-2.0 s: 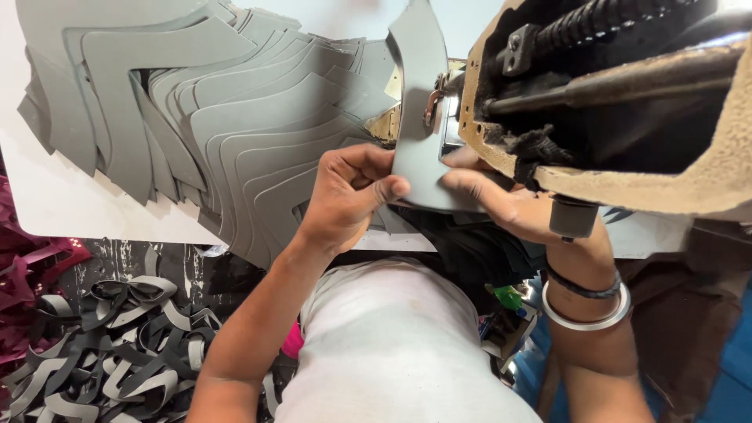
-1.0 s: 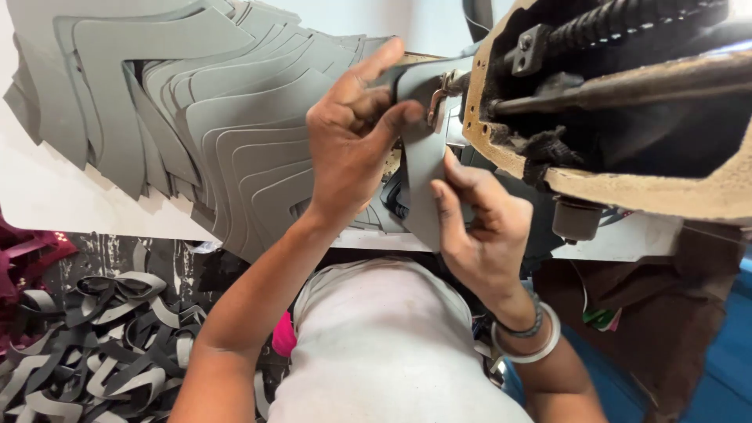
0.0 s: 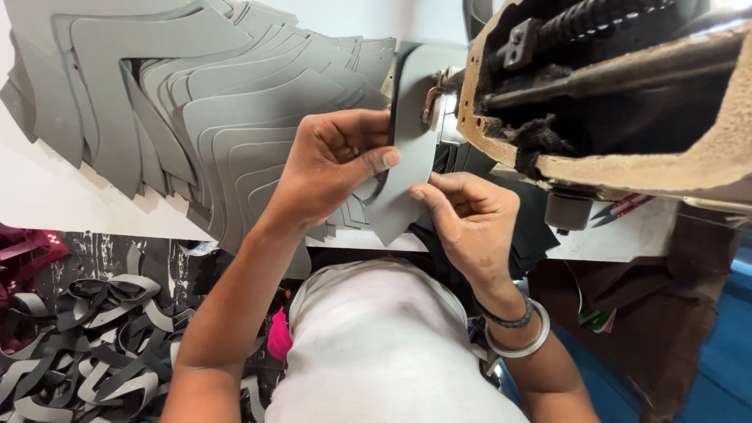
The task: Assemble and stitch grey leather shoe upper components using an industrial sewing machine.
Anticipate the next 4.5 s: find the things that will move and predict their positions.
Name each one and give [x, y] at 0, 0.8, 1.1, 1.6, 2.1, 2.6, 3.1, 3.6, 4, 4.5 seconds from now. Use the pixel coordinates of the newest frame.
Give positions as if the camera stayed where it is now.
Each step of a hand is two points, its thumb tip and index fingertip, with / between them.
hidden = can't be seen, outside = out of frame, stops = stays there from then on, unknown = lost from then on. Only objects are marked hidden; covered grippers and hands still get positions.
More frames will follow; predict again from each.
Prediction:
grey L-shaped leather piece: [412, 112] [415, 60] [414, 39] [416, 70] stops
grey L-shaped leather piece: [261, 200] [261, 200] [261, 200] [261, 200] [261, 200] [310, 186] [399, 214] [390, 252] [382, 269] [373, 227]
black L-shaped lining piece: hidden hidden hidden [465, 192] [447, 198] [453, 202] [398, 266] [407, 163] hidden hidden
left hand: [397, 154]/[406, 121] [406, 140]/[409, 126] [411, 102]/[415, 97] [407, 219]/[405, 160] [391, 223]/[387, 181] [294, 201]/[277, 187] [387, 219]/[399, 209] [406, 215]/[409, 187] [424, 211]/[426, 178] [419, 160]/[423, 121]
right hand: [421, 190]/[423, 181] [413, 181]/[405, 187] [436, 156]/[423, 158] [473, 187]/[501, 163] [443, 218]/[476, 187] [473, 208]/[492, 209] [428, 233]/[421, 230] [394, 306]/[405, 296] [372, 323]/[391, 312] [372, 289]/[371, 278]

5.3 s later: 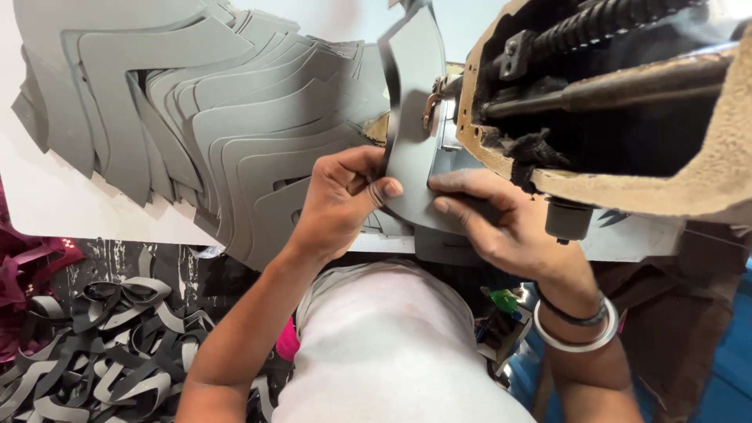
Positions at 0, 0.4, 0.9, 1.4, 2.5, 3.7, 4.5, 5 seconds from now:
grey L-shaped leather piece: [411, 165] [413, 134] [414, 134] [417, 111] [394, 69] stops
grey L-shaped leather piece: [270, 209] [270, 209] [270, 209] hidden hidden [388, 192] [394, 250] [370, 234]
black L-shaped lining piece: [441, 244] [441, 244] hidden hidden [439, 220] [415, 185] hidden hidden
left hand: [402, 188]/[405, 167] [411, 160]/[409, 142] [407, 146]/[381, 77] [384, 180]/[397, 160] [345, 184]/[318, 146] [367, 212]/[383, 203] [410, 206]/[410, 186] [404, 159]/[413, 139]
right hand: [446, 207]/[437, 190] [483, 161]/[474, 129] [432, 200]/[435, 187] [415, 203]/[419, 204] [440, 257]/[467, 226] [412, 229]/[401, 216] [389, 313]/[400, 303] [369, 298]/[366, 286]

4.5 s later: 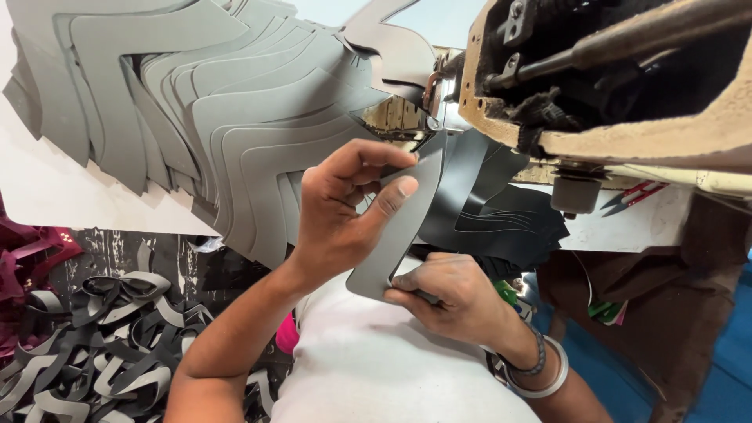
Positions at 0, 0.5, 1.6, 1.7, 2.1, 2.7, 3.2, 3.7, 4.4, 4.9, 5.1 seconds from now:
grey L-shaped leather piece: [394, 235] [370, 216] [418, 133] [420, 122] [429, 123] [412, 97] [416, 46] [408, 1] [437, 38] [421, 77] [415, 91]
black L-shaped lining piece: [456, 188] [456, 188] [456, 188] [456, 188] [456, 188] [456, 188] [456, 188] [456, 188] [470, 196] [489, 206] [483, 208]
left hand: [411, 188]/[410, 167] [405, 139]/[414, 119] [406, 169]/[409, 146] [410, 155]/[407, 131] [416, 104]/[388, 47] [398, 152]/[403, 120] [393, 154]/[406, 124] [414, 87]/[408, 42] [472, 39]/[465, 26] [460, 63]/[454, 56] [441, 63]/[438, 58]
right hand: [389, 300]/[400, 290] [368, 284]/[366, 271] [470, 173]/[458, 150] [482, 167]/[473, 126] [449, 164]/[453, 139] [420, 178]/[429, 171] [405, 182]/[402, 185] [433, 139]/[423, 148] [452, 235]/[488, 199] [486, 219]/[504, 206] [488, 218]/[505, 206]

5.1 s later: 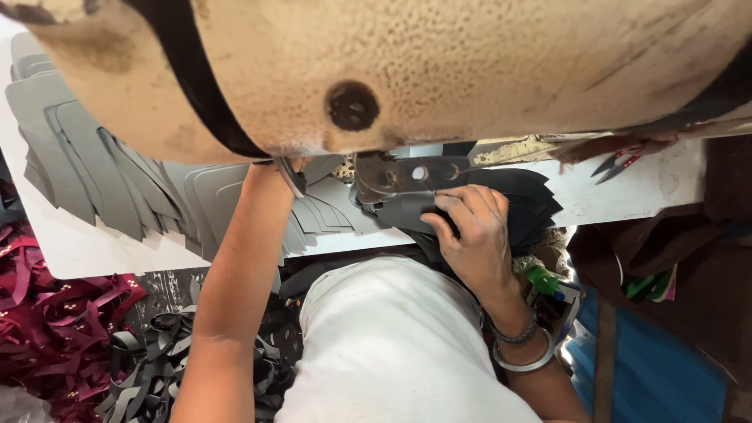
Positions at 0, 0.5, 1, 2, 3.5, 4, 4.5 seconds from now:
grey L-shaped leather piece: [295, 117] [291, 150] [317, 189] [300, 174] [313, 157] [305, 153] [283, 82]
black L-shaped lining piece: [409, 209] [393, 218] [341, 226] stops
left hand: [328, 85]/[334, 80] [273, 134]/[291, 130] [309, 149]/[308, 148] [279, 119]/[293, 108] [291, 139]/[274, 103] [273, 103]/[268, 63] [287, 92]/[260, 51]
right hand: [424, 217]/[436, 203] [383, 229]/[406, 186] [333, 213]/[352, 200] [318, 189]/[325, 170] [338, 166]/[345, 148] [337, 179]/[348, 166] [326, 220]/[324, 190]

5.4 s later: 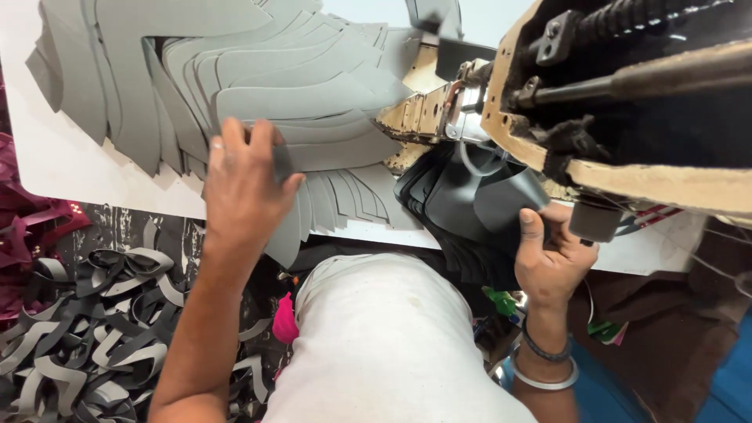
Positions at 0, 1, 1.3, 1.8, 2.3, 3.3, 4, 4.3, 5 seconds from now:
grey L-shaped leather piece: [300, 156] [405, 194] [409, 201] [399, 210] [396, 234] [373, 212] [377, 203] [375, 212] [377, 202]
black L-shaped lining piece: [499, 202] [412, 251] [378, 269] [368, 273] [439, 146] hidden hidden hidden hidden
left hand: [297, 177]/[273, 139] [381, 221]/[397, 209] [388, 230]/[395, 217] [396, 224]/[402, 204] [416, 194]/[419, 169] [413, 147]/[430, 117] [400, 169]/[408, 115] [411, 191]/[407, 144] [407, 173]/[411, 163]
right hand: [521, 211]/[530, 214] [435, 242]/[426, 228] [443, 252]/[428, 243] [412, 266]/[415, 259] [392, 285]/[402, 277] [366, 274]/[368, 259] [373, 258]/[380, 246] [371, 257]/[380, 245] [366, 258]/[375, 246]

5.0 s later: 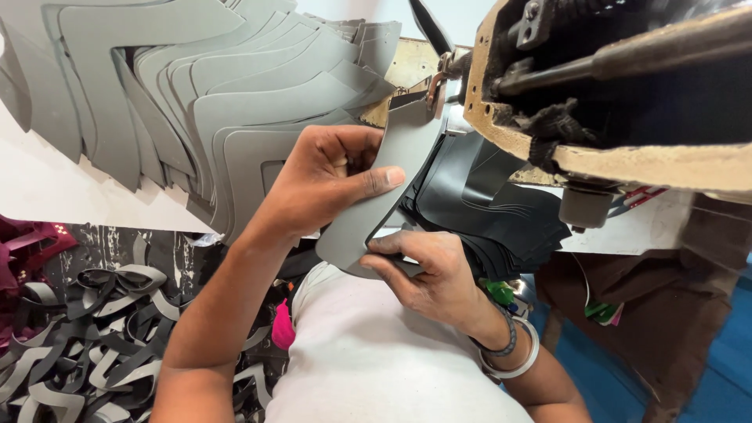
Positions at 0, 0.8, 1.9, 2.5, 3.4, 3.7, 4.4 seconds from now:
grey L-shaped leather piece: [371, 211] [400, 184] [424, 118] [437, 134] [434, 141] [442, 141] [434, 148]
left hand: [399, 179]/[402, 168] [410, 136]/[416, 105] [416, 153]/[411, 127] [423, 95]/[421, 62] [429, 118]/[429, 88] [433, 121]/[434, 85] [426, 127]/[426, 90]
right hand: [364, 266]/[372, 254] [417, 234]/[419, 219] [507, 149]/[481, 123] [458, 181]/[466, 159] [444, 178]/[454, 166] [513, 164]/[498, 149] [446, 174]/[461, 174]

